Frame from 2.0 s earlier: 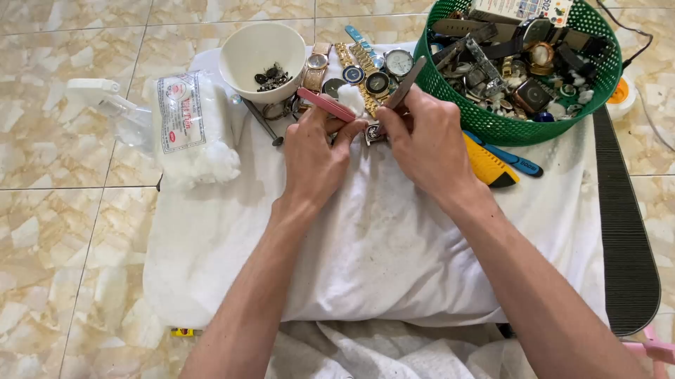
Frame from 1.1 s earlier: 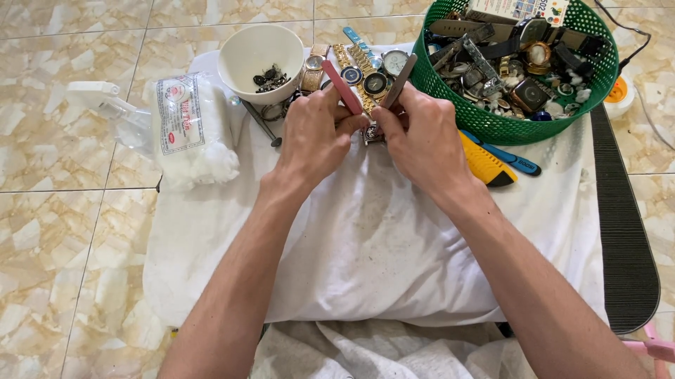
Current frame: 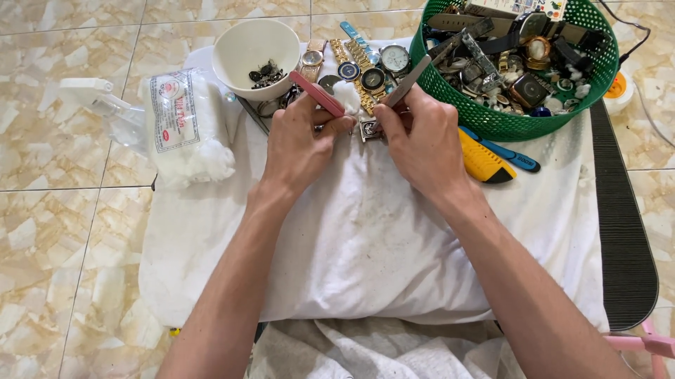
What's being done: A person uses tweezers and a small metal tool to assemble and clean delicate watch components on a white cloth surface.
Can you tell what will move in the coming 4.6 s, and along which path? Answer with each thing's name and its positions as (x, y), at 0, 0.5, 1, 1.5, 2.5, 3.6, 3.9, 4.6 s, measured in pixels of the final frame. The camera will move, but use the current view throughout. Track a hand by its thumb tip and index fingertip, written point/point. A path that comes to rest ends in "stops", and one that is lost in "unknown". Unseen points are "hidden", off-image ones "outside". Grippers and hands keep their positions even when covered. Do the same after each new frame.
silver metal tweezers: (405, 85) (422, 94) (412, 99) (419, 97) (421, 95) (424, 103) (426, 98) (424, 95)
right hand: (382, 107)/(389, 109) (395, 102)/(395, 108) (384, 109)/(382, 109) (392, 104)/(392, 106) (389, 107)/(388, 112) (394, 109)/(390, 112) (393, 105)/(392, 108) (391, 104)/(390, 106)

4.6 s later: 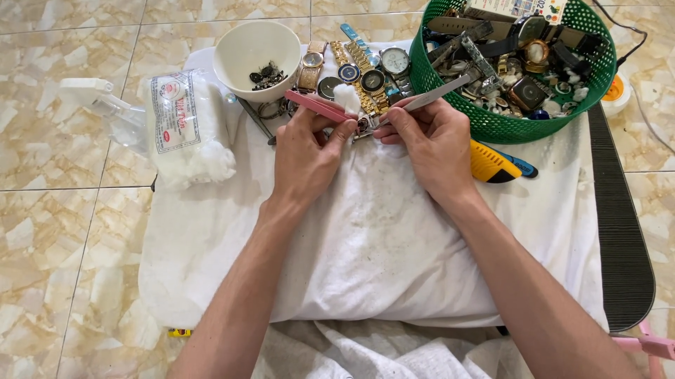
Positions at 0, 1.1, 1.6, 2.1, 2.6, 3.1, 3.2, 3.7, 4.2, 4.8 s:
pink tweezers: (319, 106) (319, 114) (315, 113) (316, 113) (317, 113) (313, 112) (315, 113) (317, 112) (306, 109) (303, 108)
silver metal tweezers: (426, 99) (422, 99) (425, 104) (425, 95) (419, 99) (433, 99) (434, 98) (494, 95) (547, 94) (418, 105)
small dark square watch dial: (363, 125) (362, 122) (362, 123) (362, 125) (361, 125) (370, 115) (371, 115) (423, 80) hidden hidden
left hand: (355, 122)/(343, 114) (359, 125)/(345, 115) (357, 122)/(345, 116) (356, 124)/(345, 117) (359, 125)/(344, 118) (358, 120)/(339, 112) (359, 121)/(340, 113) (358, 118)/(339, 113) (352, 111)/(332, 104) (344, 109)/(324, 107)
right hand: (393, 107)/(392, 109) (389, 108)/(389, 108) (391, 112)/(390, 106) (398, 98)/(395, 115) (393, 106)/(391, 113) (407, 99)/(402, 105) (409, 99)/(404, 105) (475, 84)/(463, 89) (509, 75)/(513, 68) (395, 109)/(394, 111)

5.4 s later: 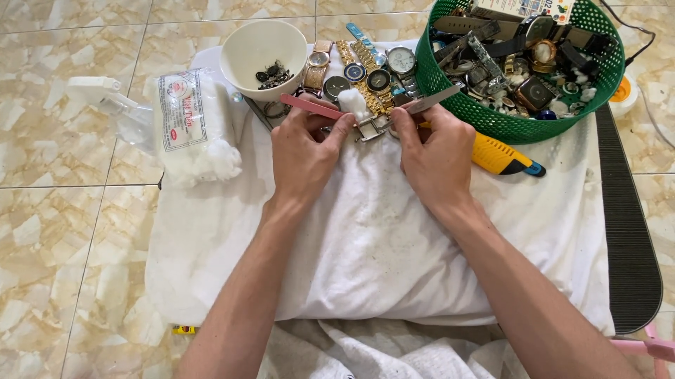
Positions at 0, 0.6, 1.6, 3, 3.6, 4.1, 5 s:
pink tweezers: (315, 108) (313, 109) (314, 108) (316, 109) (312, 109) (313, 107) (303, 96)
silver metal tweezers: (424, 104) (395, 131) (396, 125) (495, 101) (437, 107) (437, 108) (420, 108)
square silver watch case: (368, 130) (364, 136) (366, 137) (372, 134) (372, 134) (373, 138) (371, 147)
left hand: (353, 118)/(336, 113) (355, 117)/(337, 111) (354, 117)/(337, 112) (354, 118)/(339, 113) (354, 117)/(338, 112) (355, 117)/(338, 115) (328, 121)/(327, 113)
right hand: (399, 109)/(397, 116) (370, 135)/(367, 128) (377, 135)/(372, 125) (478, 92)/(475, 82) (409, 110)/(409, 129) (410, 115)/(407, 129) (392, 115)/(391, 105)

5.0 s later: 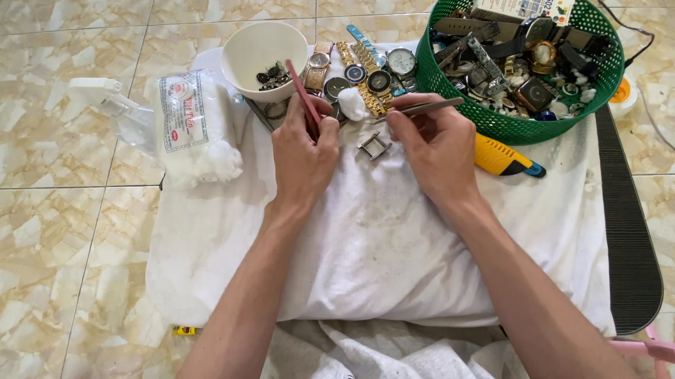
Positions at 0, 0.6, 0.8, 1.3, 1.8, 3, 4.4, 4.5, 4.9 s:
pink tweezers: (305, 97) (319, 111) (330, 124) (343, 127) stops
silver metal tweezers: (421, 108) (420, 103) (430, 107) (433, 104) (432, 104) (439, 98) (433, 102) stops
white cotton wad: (353, 104) (353, 106) (357, 112) (360, 119) (361, 122) (336, 100) (288, 125) (289, 117) (289, 117)
small white cotton tuft: hidden hidden hidden hidden hidden (376, 110) (362, 119) (362, 120) (369, 116)
left hand: (329, 121)/(328, 114) (330, 122)/(319, 91) (338, 130)/(323, 90) (364, 129)/(363, 118) (363, 126)/(360, 118) (336, 110)/(335, 93) (297, 121)/(295, 108) (312, 118)/(310, 102) (378, 123)/(383, 109)
right hand: (392, 116)/(391, 105) (390, 106)/(386, 109) (401, 108)/(399, 110) (405, 103)/(402, 104) (409, 102)/(404, 106) (442, 92)/(425, 96) (418, 99)/(410, 104) stops

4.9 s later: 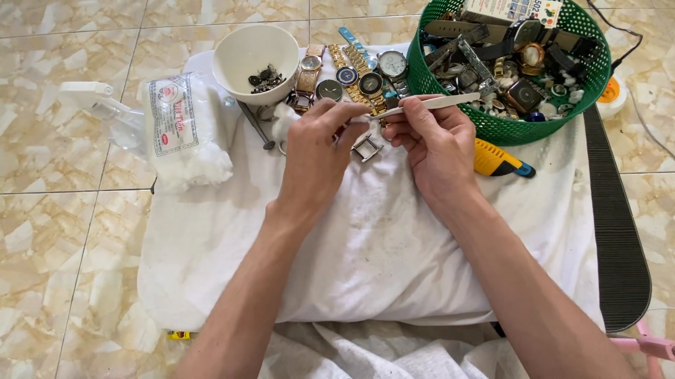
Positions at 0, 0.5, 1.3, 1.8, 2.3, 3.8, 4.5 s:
silver metal tweezers: (428, 105) (430, 106) (428, 108) (423, 109) (423, 109) (419, 109) (393, 85)
small white cotton tuft: (362, 118) (357, 115) (348, 111) (359, 122) hidden (320, 91) (317, 97)
left hand: (370, 125)/(375, 111) (339, 102)/(339, 128) (348, 113)/(342, 112) (356, 122)/(359, 114) (355, 116)/(349, 128) (314, 98)/(311, 86) (313, 102)/(314, 87)
right hand: (414, 100)/(406, 104) (416, 100)/(408, 103) (409, 104)/(403, 109) (404, 107)/(399, 110) (400, 109)/(400, 113) (397, 107)/(394, 109) (371, 81)/(370, 79)

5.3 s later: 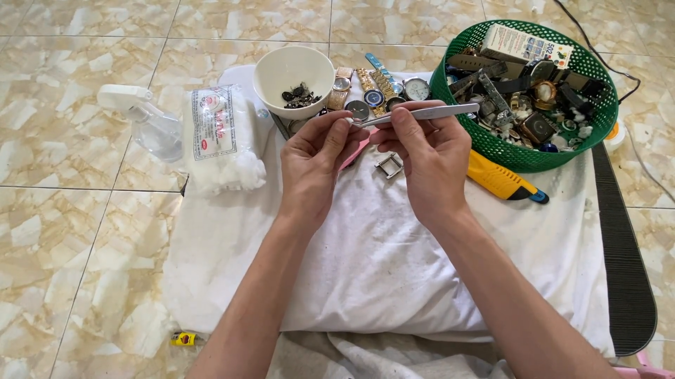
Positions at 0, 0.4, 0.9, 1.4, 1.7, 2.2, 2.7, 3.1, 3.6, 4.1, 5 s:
silver metal tweezers: (419, 115) (418, 114) (416, 116) (406, 113) (397, 111) (373, 104) (313, 99) (213, 83) (183, 90) (198, 89) (201, 84)
small white cotton tuft: (349, 121) (344, 120) (347, 122) (340, 125) (329, 124) (308, 119) (249, 116) (161, 98) (152, 109) (167, 109) (169, 106)
left hand: (343, 122)/(348, 111) (339, 119)/(341, 108) (343, 123)/(344, 114) (334, 126)/(336, 118) (324, 125)/(327, 119) (301, 120)/(305, 115) (210, 112)/(206, 109) (190, 124)/(140, 121) (199, 123)/(150, 121) (200, 119)/(158, 119) (195, 120)/(163, 121)
right hand: (399, 109)/(397, 109) (398, 110)/(395, 110) (397, 111)/(394, 110) (383, 110)/(394, 106) (371, 110)/(381, 104) (353, 104)/(362, 101) (289, 100)/(301, 99) (186, 86)/(199, 87) (168, 97)/(171, 95) (184, 94)/(189, 93) (185, 90)/(192, 91)

